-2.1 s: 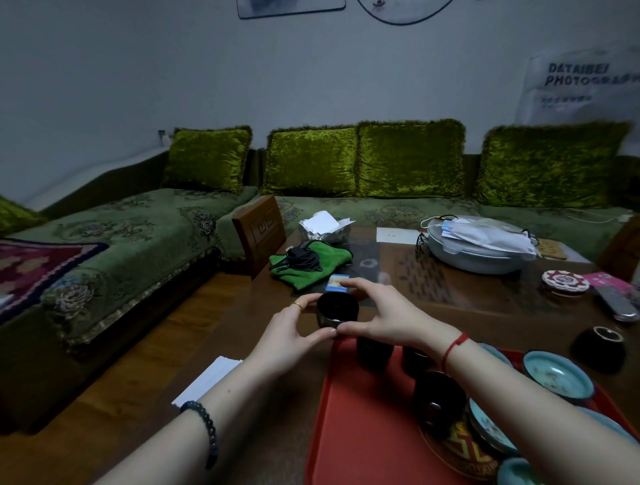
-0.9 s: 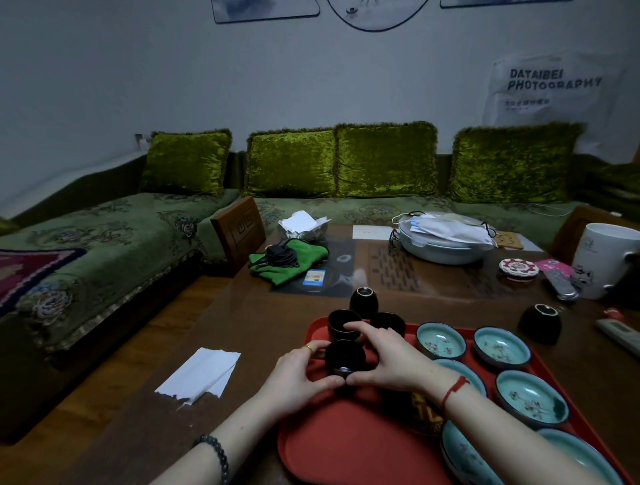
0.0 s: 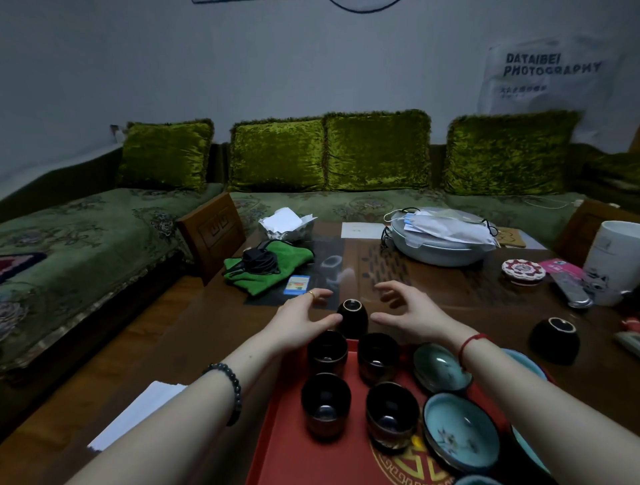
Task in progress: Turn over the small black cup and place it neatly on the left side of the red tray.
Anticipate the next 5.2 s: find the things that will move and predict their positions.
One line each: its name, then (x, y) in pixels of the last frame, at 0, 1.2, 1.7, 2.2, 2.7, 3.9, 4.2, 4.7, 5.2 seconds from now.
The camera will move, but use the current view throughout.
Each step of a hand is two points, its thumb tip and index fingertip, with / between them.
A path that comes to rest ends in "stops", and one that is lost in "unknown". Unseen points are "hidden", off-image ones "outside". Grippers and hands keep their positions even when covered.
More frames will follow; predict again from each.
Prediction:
small black cup: (351, 317) (354, 277) (350, 382) (323, 484) outside stops
left hand: (341, 316)/(332, 291) (354, 279)/(348, 264) (349, 412)/(341, 358) outside/(317, 436) outside/(308, 443) (578, 369)/(541, 319) (570, 342)/(539, 302) (567, 344)/(542, 316) (587, 337)/(553, 305)
right hand: (368, 318)/(372, 286) (361, 295)/(360, 262) (346, 405)/(339, 346) outside/(315, 431) outside/(316, 436) (586, 375)/(601, 333) (565, 358)/(584, 320) (552, 363)/(562, 324) (560, 354)/(571, 311)

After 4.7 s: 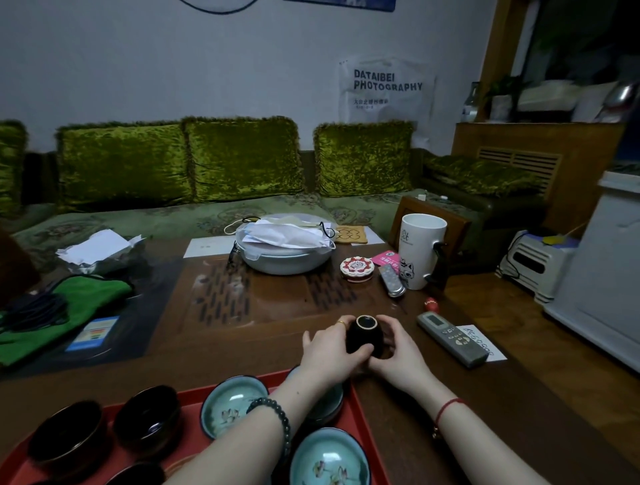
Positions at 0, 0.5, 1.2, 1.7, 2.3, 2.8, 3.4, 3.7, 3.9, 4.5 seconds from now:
small black cup: (365, 336) (362, 327) (247, 385) outside outside outside outside stops
small black cup: (70, 440) (70, 440) (70, 440) (70, 440) (70, 440) (70, 440) (70, 440) (67, 436) (72, 433) (57, 445)
small black cup: (148, 421) (148, 421) (148, 421) (148, 421) (148, 421) (148, 421) (148, 421) (149, 419) (149, 418) (131, 424)
left hand: (369, 341)/(354, 314) (373, 334)/(353, 305) (251, 405)/(255, 374) outside outside outside (63, 446)/(64, 389) (85, 442)/(84, 382) (89, 443)/(90, 386) (58, 463)/(57, 390)
right hand: (363, 362)/(372, 318) (358, 355)/(366, 308) (235, 444)/(258, 336) outside outside outside (136, 443)/(163, 368) (134, 435)/(158, 360) (131, 436)/(154, 363) (123, 452)/(150, 370)

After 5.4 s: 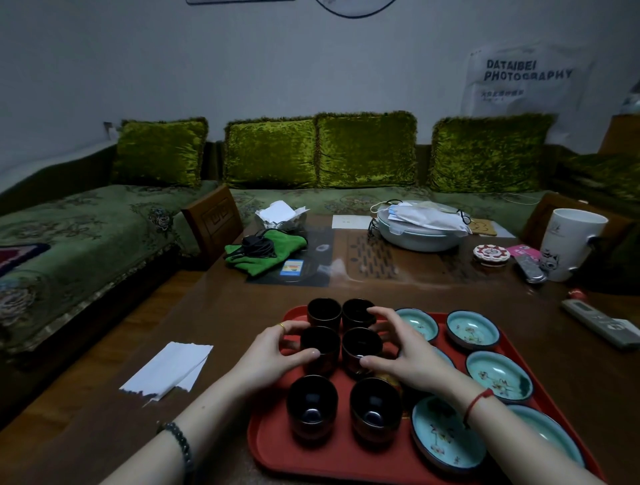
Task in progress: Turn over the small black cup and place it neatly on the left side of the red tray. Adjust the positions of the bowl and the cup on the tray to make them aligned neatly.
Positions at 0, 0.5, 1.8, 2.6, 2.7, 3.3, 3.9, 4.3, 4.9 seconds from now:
small black cup: (312, 406) (312, 406) (313, 389) (318, 383) stops
small black cup: (376, 408) (376, 408) (363, 388) stops
turquoise floral bowl: (440, 358) (440, 358) (440, 358) (440, 358) (440, 358) (440, 358) (440, 358) (440, 358) (431, 368)
left hand: (318, 352)/(312, 322) (319, 354)/(312, 320) (323, 406)/(309, 354) (340, 387)/(318, 325) (359, 379)/(341, 317) (424, 336)/(412, 296) (415, 336)/(412, 302) (415, 337)/(413, 300) (424, 380)/(416, 325)
right hand: (358, 363)/(363, 309) (358, 361)/(363, 310) (354, 410)/(365, 343) (383, 391)/(399, 331) (411, 379)/(427, 321) (490, 353)/(500, 314) (467, 342)/(473, 303) (465, 343)/(470, 302) (492, 389)/(494, 330)

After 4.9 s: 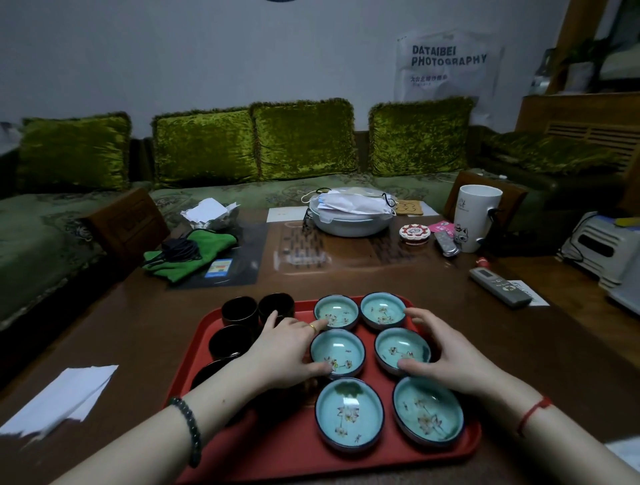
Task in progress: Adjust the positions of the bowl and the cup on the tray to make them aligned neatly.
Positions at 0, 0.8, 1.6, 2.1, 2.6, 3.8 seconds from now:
left hand: (334, 365)/(329, 312) (342, 357)/(333, 311) (353, 445)/(335, 372) (360, 436)/(336, 366) (274, 460)/(248, 377) (323, 447)/(303, 385)
right hand: (393, 363)/(397, 307) (385, 366)/(395, 306) (413, 451)/(426, 368) (409, 447)/(426, 368) (425, 456)/(442, 374) (418, 445)/(440, 368)

